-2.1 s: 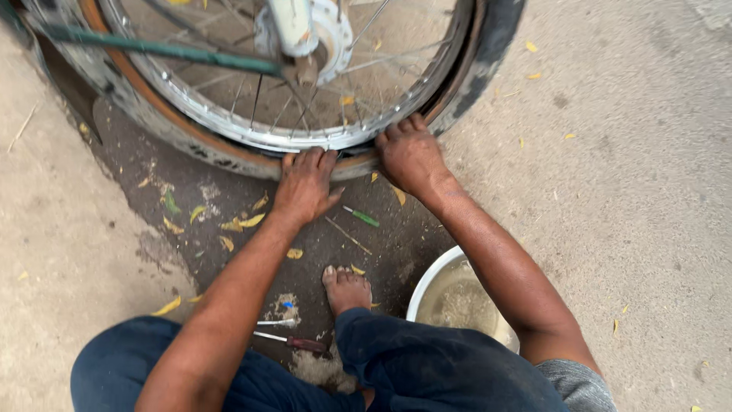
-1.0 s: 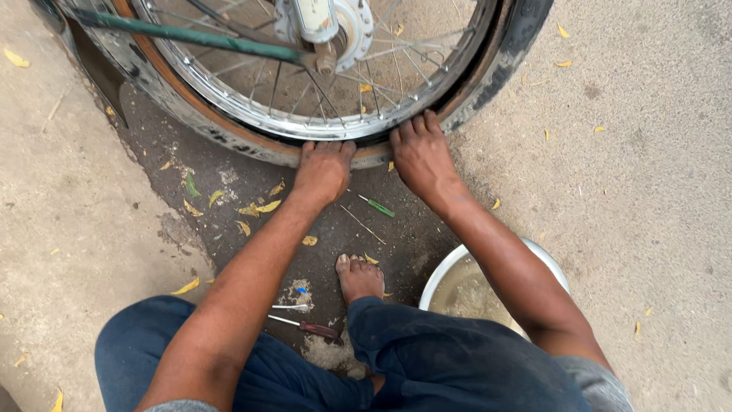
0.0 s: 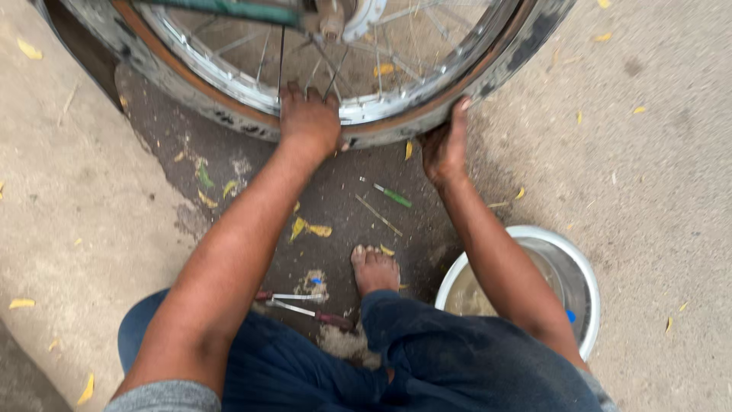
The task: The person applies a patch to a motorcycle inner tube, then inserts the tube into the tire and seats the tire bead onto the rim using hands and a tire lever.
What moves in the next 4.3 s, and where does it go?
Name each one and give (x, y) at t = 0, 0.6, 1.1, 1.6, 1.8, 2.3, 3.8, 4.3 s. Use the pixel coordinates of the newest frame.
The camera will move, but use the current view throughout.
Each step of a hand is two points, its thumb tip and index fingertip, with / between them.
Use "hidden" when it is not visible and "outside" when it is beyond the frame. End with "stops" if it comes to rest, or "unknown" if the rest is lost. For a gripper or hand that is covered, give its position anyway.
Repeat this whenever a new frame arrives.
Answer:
spoked motorcycle wheel with tire: (329, 29) (333, 58) (343, 91) (377, 131) (370, 132) (338, 124) stops
red-handled flat screwdriver (tire lever): (315, 315) (315, 315) (315, 315) (315, 315) (315, 315) (315, 315) (350, 307) hidden
left hand: (343, 138)/(326, 88) (502, 95)/(465, 45) (219, 120)/(171, 114) (327, 114)/(319, 130) (385, 130)/(391, 147) (327, 286)/(326, 279) (339, 284)/(336, 277) (235, 119)/(187, 112)
right hand: (468, 105)/(451, 91) (580, 26)/(572, 20) (391, 227)/(401, 219) (380, 236)/(390, 225) (363, 255)/(368, 243) (365, 257)/(367, 247) (360, 282)/(354, 262) (425, 290)/(427, 274)

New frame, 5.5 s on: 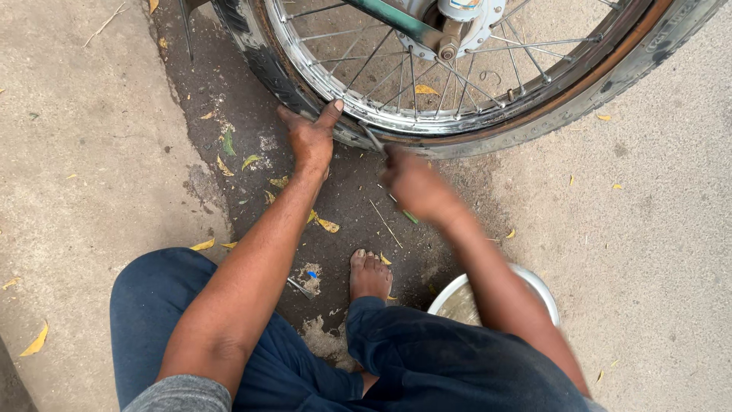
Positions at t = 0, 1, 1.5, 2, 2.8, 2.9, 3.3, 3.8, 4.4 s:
spoked motorcycle wheel with tire: (446, 46) (448, 47) (428, 35) (464, 49) (449, 52) (451, 48) (436, 58) (437, 39) (434, 33)
red-handled flat screwdriver (tire lever): (383, 152) (386, 164) (390, 213) (493, 127) (423, 168) (430, 158) (426, 171) (396, 176) (385, 175)
left hand: (340, 103)/(281, 105) (349, 119)/(356, 74) (326, 122)/(330, 78) (302, 50)/(313, 36) (300, 54)/(307, 36) (304, 60)/(305, 43) (368, 135)/(381, 109) (377, 119)/(374, 99) (339, 91)/(341, 78)
right hand: (383, 174)/(387, 148) (379, 178)/(386, 162) (393, 216)/(389, 209) (493, 135)/(476, 132) (425, 193)/(429, 163) (427, 189)/(427, 163) (420, 191)/(425, 166) (376, 189)/(382, 181) (374, 195)/(373, 190)

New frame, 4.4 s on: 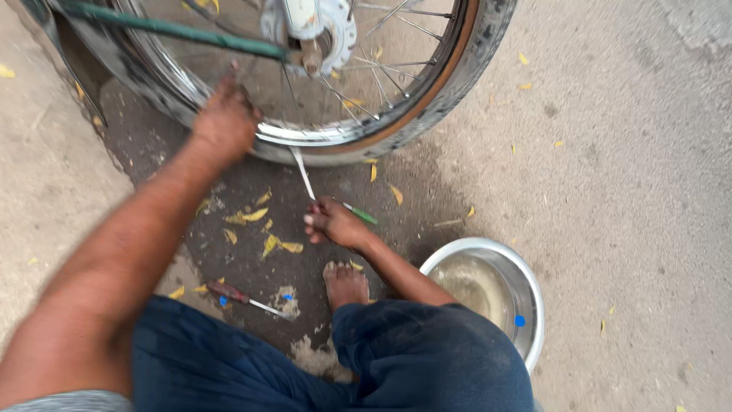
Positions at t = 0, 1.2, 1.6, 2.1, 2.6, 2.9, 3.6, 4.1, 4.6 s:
spoked motorcycle wheel with tire: (309, 51) (331, 61) (327, 69) (330, 73) (319, 32) (283, 1) (297, 10) (335, 60) (339, 73)
red-handled flat screwdriver (tire lever): (311, 195) (327, 168) (326, 174) (329, 189) (342, 174) (330, 170) (361, 182) (340, 142) (301, 183)
left hand: (250, 126)/(251, 113) (173, 83)/(179, 74) (188, 85)/(189, 80) (185, 91)/(188, 81) (179, 67)/(177, 41) (174, 133)/(128, 91) (157, 86)/(134, 94) (174, 90)/(132, 102) (172, 99)/(168, 91)
right hand: (313, 214)/(314, 209) (333, 187)/(331, 173) (331, 203)/(331, 174) (324, 204)/(331, 192) (331, 189)/(338, 179) (332, 181)/(331, 179) (372, 193)/(378, 190) (342, 148)/(332, 147) (300, 195)/(300, 181)

